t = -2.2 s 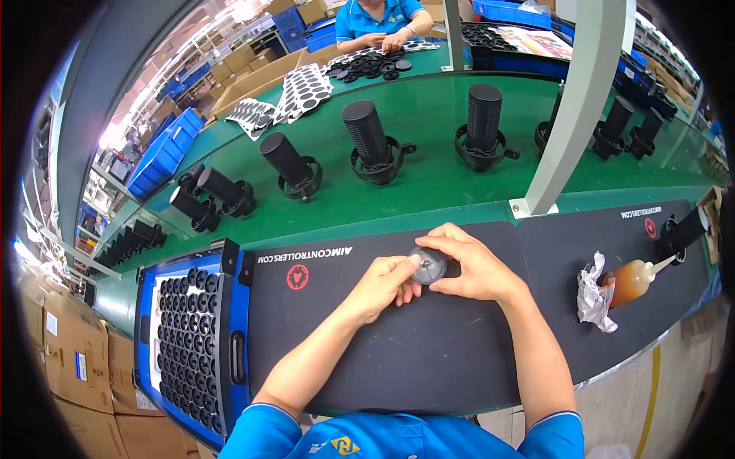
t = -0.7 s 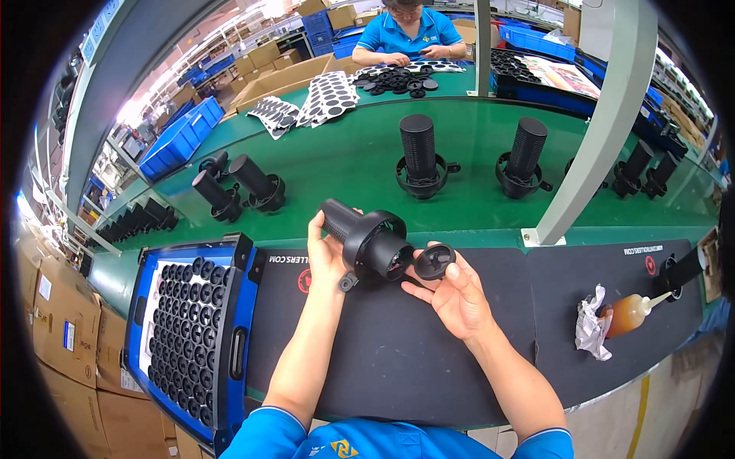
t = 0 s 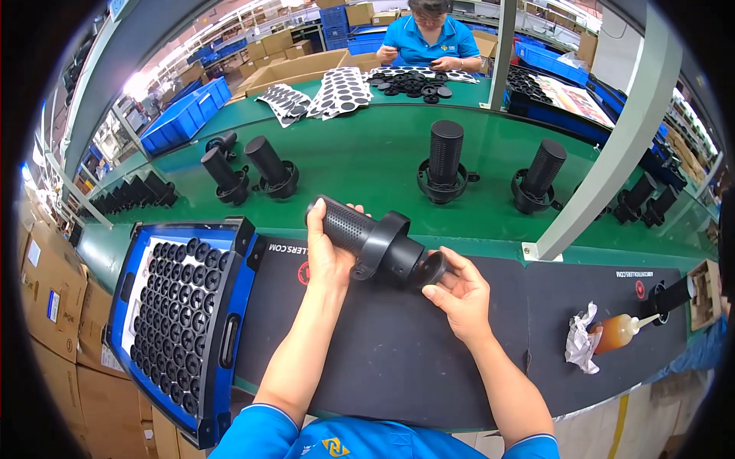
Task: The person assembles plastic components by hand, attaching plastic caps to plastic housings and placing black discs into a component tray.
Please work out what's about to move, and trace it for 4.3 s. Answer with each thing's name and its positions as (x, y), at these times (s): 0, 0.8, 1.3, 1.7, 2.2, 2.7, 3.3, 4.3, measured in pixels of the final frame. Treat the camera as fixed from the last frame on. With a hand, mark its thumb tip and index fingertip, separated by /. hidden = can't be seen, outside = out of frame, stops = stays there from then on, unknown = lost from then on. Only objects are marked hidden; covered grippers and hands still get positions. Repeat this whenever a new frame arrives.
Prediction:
black cylindrical housing with ring mount: (367, 239) (374, 250) (334, 264) (384, 153) (437, 153) stops
round black plastic cap: hidden hidden hidden hidden (220, 255) (250, 250) (219, 235) (418, 257)
left hand: (316, 200)/(334, 203) (330, 212)/(345, 211) (350, 254)/(334, 225) (391, 139)/(369, 132) (227, 216)/(225, 208) (253, 263)/(242, 243) (226, 245)/(214, 224) (317, 140)/(280, 138)
right hand: (425, 292)/(437, 250) (414, 300)/(427, 258) (480, 244)/(471, 235) (448, 265)/(446, 252) (468, 262)/(464, 251) (476, 263)/(476, 252) (462, 258)/(465, 247) (428, 265)/(427, 241)

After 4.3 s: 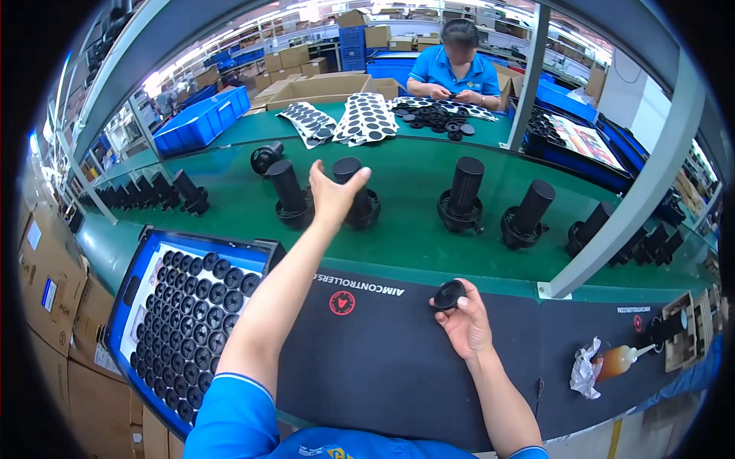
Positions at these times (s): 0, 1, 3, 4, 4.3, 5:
black cylindrical housing with ring mount: (355, 193) (379, 276) (361, 284) (377, 268) (448, 194) (489, 197)
left hand: (357, 173)/(317, 165) (330, 242)/(345, 243) (300, 252)/(323, 245) (399, 260)/(382, 235) (465, 183)/(444, 169) (244, 287)/(248, 267)

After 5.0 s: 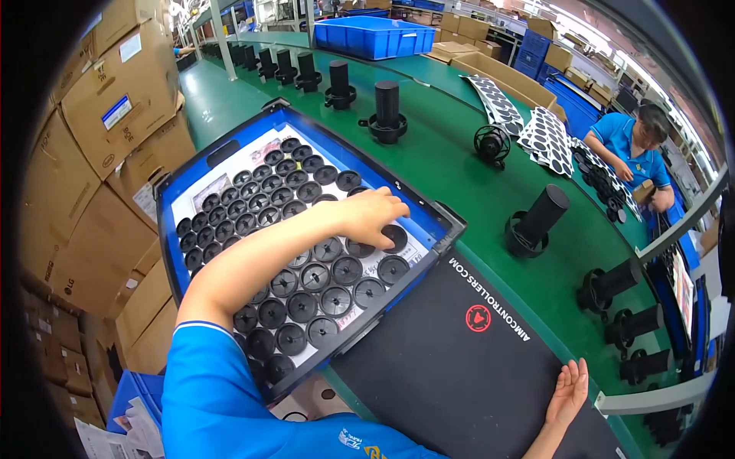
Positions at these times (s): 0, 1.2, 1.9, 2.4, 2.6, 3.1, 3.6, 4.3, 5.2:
black cylindrical housing with ring mount: (535, 221) (535, 221) (534, 297) (521, 309) (511, 308) (517, 318) (522, 322) (574, 275) (611, 289)
round black plastic cap: (393, 239) (564, 360) (573, 368) (575, 375) (565, 372) (538, 370) (532, 368) hidden hidden
left hand: (378, 236)/(395, 217) (553, 259)/(536, 227) (522, 249)/(530, 254) (510, 259)/(520, 265) (500, 253)/(504, 259) (505, 256)/(516, 266) (524, 277)/(530, 274) (605, 286)/(598, 254) (385, 271)/(399, 247)
right hand: (581, 375)/(577, 359) (544, 375)/(575, 351) (580, 383)/(576, 353) (578, 392)/(579, 360) (567, 385)/(574, 357) (526, 381)/(547, 355) (523, 376)/(535, 353) (580, 368)/(571, 353) (585, 378)/(580, 360)

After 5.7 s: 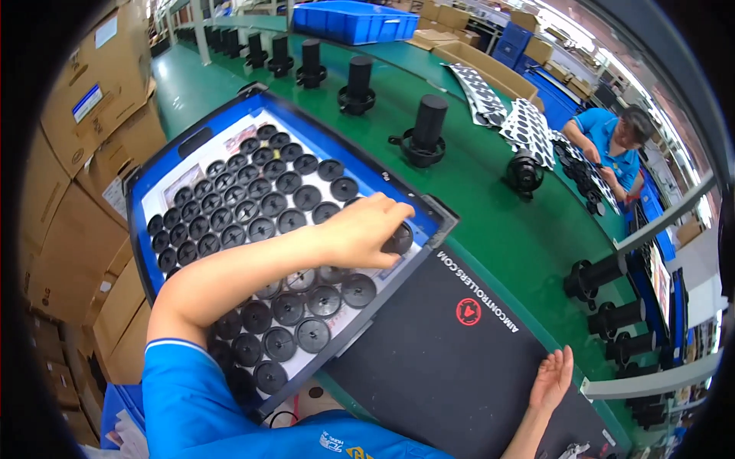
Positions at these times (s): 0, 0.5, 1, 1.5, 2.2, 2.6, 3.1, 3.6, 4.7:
black cylindrical housing with ring mount: (524, 173) (524, 173) (514, 176) (510, 253) (506, 268) (475, 258) (474, 274) (479, 280) (500, 270)
round black plastic cap: (397, 239) (510, 335) (538, 332) (556, 322) (563, 325) (555, 344) (534, 339) (519, 336) hidden
left hand: (386, 264)/(402, 231) (500, 340)/(539, 307) (527, 162)/(519, 148) (523, 247)/(512, 249) (520, 246)/(518, 249) (466, 221)/(476, 227) (476, 229)/(487, 239) (479, 237)/(490, 244) (558, 295)/(550, 261)
right hand: (569, 364)/(568, 348) (520, 346)/(517, 306) (545, 340)/(542, 317) (563, 332)/(555, 312) (568, 338)/(562, 316) (564, 358)/(561, 326) (537, 353)/(543, 324) (512, 349)/(528, 322) (568, 335)/(557, 322)

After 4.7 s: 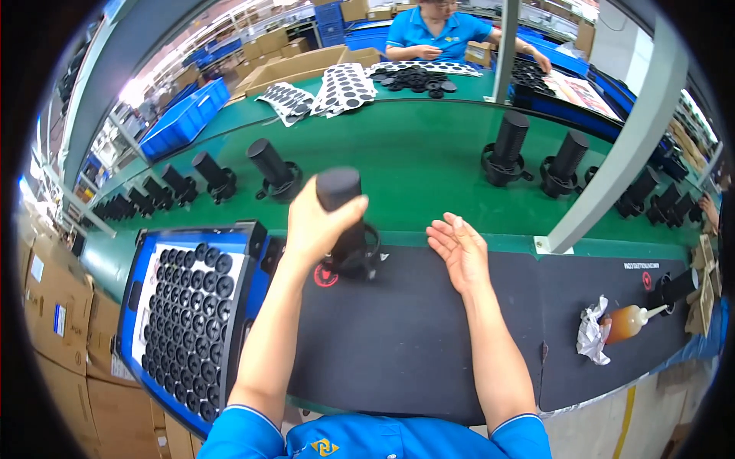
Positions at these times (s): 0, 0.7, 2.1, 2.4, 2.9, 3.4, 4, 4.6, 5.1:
black cylindrical housing with ring mount: (347, 221) (483, 156) stops
black cylindrical housing with ring mount: (276, 170) (276, 170) (276, 170) (301, 168) (344, 214) (336, 222) (324, 236) (334, 235) (251, 205)
round black plastic cap: hidden hidden (355, 256) (418, 239) (408, 237) (399, 248) (385, 256) (396, 255) hidden
left hand: (363, 205)/(341, 185) (289, 183)/(287, 174) (329, 240)/(317, 214) (303, 149)/(273, 147) (298, 193)/(313, 191) (289, 201)/(308, 196) (283, 210)/(302, 212) (298, 211)/(309, 210) (254, 211)/(237, 179)
right hand: (457, 221)/(444, 218) (465, 227)/(451, 219) (354, 285)/(361, 235) (416, 250)/(423, 224) (419, 243)/(406, 223) (411, 253)/(398, 237) (380, 277)/(390, 238) (380, 280)/(391, 243) (433, 233)/(434, 218)

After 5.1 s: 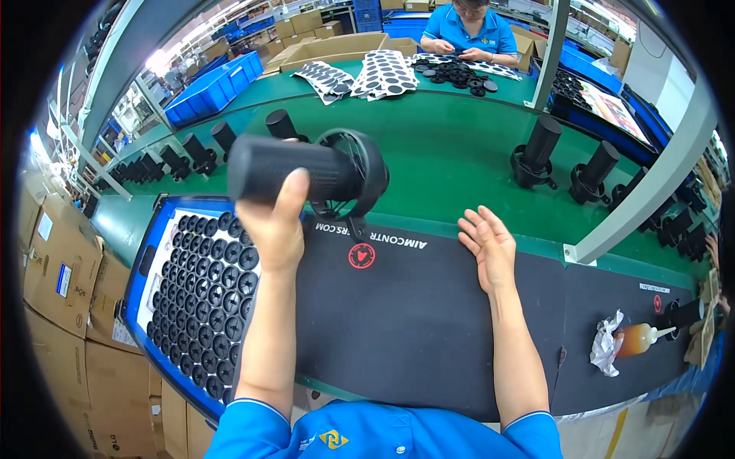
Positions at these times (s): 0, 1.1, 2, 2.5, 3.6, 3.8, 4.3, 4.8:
black cylindrical housing with ring mount: (308, 172) (509, 146) stops
black cylindrical housing with ring mount: (284, 130) (284, 130) (284, 130) (284, 130) (284, 130) (284, 130) (334, 137) (371, 197)
round black plastic cap: hidden hidden (260, 306) (251, 280) (344, 247) (374, 242) (433, 219) (441, 229)
left hand: (306, 179)/(285, 146) (280, 207)/(284, 195) (263, 316)/(258, 292) (249, 288)/(232, 272) (341, 241)/(336, 254) (360, 221)/(352, 237) (344, 115)/(316, 115) (315, 162)/(338, 167)
right hand: (472, 225)/(472, 211) (511, 220)/(496, 209) (510, 218)/(498, 206) (508, 221)/(496, 208) (342, 279)/(350, 229) (370, 269)/(380, 221) (436, 232)/(441, 203) (445, 240)/(446, 212)

